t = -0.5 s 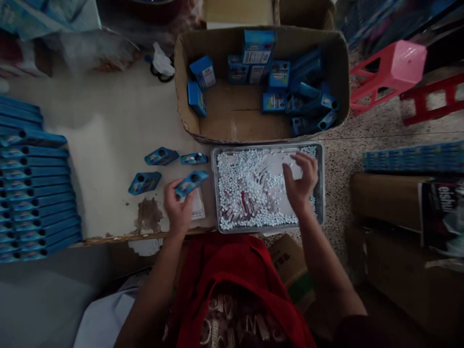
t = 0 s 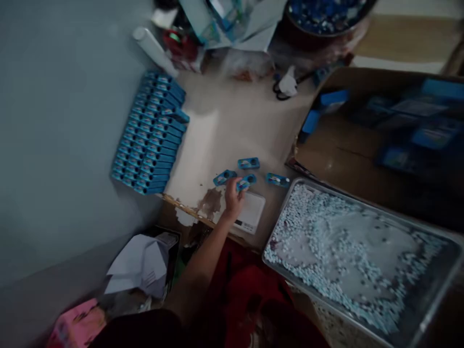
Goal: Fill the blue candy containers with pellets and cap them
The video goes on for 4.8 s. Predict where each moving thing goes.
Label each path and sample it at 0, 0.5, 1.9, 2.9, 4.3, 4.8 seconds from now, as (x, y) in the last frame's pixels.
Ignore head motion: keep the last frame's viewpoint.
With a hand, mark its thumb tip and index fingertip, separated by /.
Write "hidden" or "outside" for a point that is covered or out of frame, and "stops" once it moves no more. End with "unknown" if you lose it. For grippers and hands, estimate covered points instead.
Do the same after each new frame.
blue candy container: hidden (393, 208) (299, 202) (325, 221) (314, 224) (293, 211)
left hand: (243, 185)/(239, 179) (250, 203)/(246, 193) (298, 209)/(289, 195) (329, 235)/(316, 214) (319, 232)/(309, 218) (298, 222)/(284, 206)

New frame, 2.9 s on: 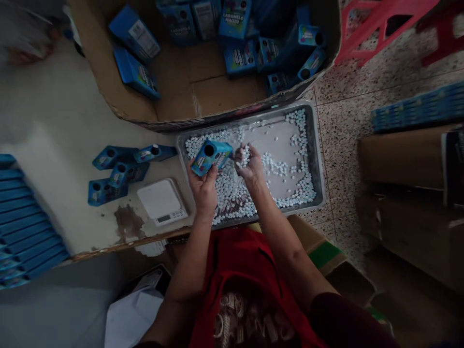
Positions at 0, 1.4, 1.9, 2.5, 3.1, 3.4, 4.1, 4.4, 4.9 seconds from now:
blue candy container: (210, 158) (214, 166) (190, 169) (214, 175) (220, 177) (215, 176) (201, 192) (209, 185) (226, 181)
left hand: (216, 167)/(205, 157) (219, 170)/(210, 164) (195, 176)/(184, 170) (210, 182)/(207, 171) (220, 183)/(217, 173) (220, 181)/(213, 172) (204, 198)/(195, 189) (210, 191)/(201, 182) (226, 185)/(221, 177)

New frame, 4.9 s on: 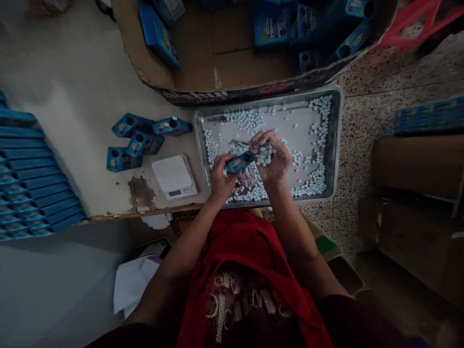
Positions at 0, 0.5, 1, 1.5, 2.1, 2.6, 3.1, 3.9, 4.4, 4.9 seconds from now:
blue candy container: (239, 162) (237, 162) (220, 158) (222, 159) (233, 160) (228, 153) (203, 174) (192, 181) (222, 171) (233, 169)
left hand: (239, 166)/(235, 158) (239, 168)/(236, 158) (225, 163)/(219, 154) (227, 166)/(219, 156) (232, 168)/(230, 156) (229, 160)/(223, 149) (208, 175)/(197, 169) (199, 186)/(187, 178) (225, 178)/(220, 168) (231, 178)/(228, 166)
right hand: (271, 135)/(263, 146) (270, 146)/(253, 159) (259, 166)/(275, 148) (264, 137)/(262, 148) (258, 142)/(251, 156) (288, 153)/(283, 158) (276, 167)/(273, 164) (222, 167)/(221, 161) (257, 147)/(256, 152) (247, 164)/(241, 168)

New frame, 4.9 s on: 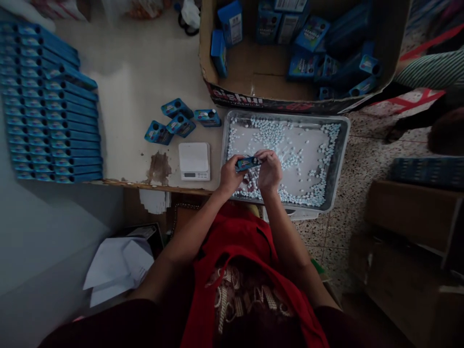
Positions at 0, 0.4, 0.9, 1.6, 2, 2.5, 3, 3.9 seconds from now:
blue candy container: (248, 163) (246, 170) (133, 172) (143, 168) (148, 162) (148, 161) stops
left hand: (244, 171)/(245, 160) (243, 177)/(242, 166) (140, 175)/(126, 174) (144, 173)/(134, 170) (150, 169)/(138, 164) (158, 171)/(138, 158) (159, 169)/(144, 155) (154, 162)/(143, 155)
right hand: (267, 155)/(260, 159) (284, 150)/(269, 145) (201, 193)/(201, 183) (210, 176)/(214, 167) (229, 180)/(231, 158) (243, 176)/(249, 162) (249, 178)/(267, 166) (249, 179)/(266, 170)

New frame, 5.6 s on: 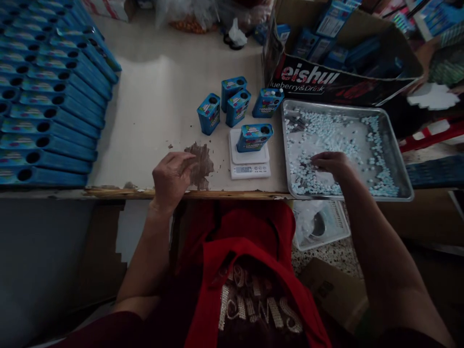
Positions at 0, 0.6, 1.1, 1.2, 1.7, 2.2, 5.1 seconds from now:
blue candy container: (268, 102) (268, 102) (268, 102) (268, 102) (268, 102) (268, 102) (259, 142)
left hand: (196, 162)/(196, 158) (209, 165)/(210, 163) (204, 166)/(205, 163) (205, 165)/(205, 163) (203, 165)/(205, 162) (207, 164)/(210, 162) (122, 45)/(116, 43)
right hand: (309, 159)/(314, 161) (293, 125)/(300, 122) (261, 120)/(267, 115) (261, 116)/(268, 111) (266, 116)/(264, 115) (263, 125)/(263, 123) (267, 147)/(265, 147)

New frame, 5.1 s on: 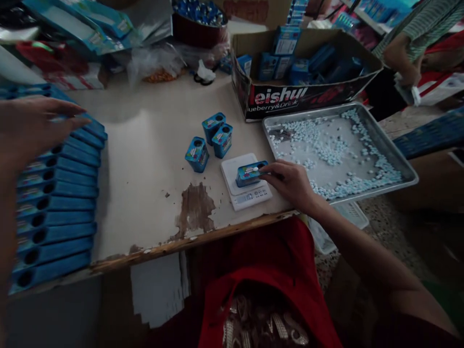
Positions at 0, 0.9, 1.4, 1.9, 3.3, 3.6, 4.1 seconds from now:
left hand: (101, 126)/(96, 121) (214, 188)/(213, 180) (247, 188)/(231, 166) (256, 166)/(254, 164) (223, 177)/(220, 175) (219, 179)/(216, 175) (205, 187)/(201, 181)
right hand: (261, 176)/(259, 176) (266, 162)/(264, 157) (264, 159)/(259, 160) (295, 166)/(295, 150) (303, 166)/(305, 166) (302, 162)/(308, 168) (256, 168)/(262, 164)

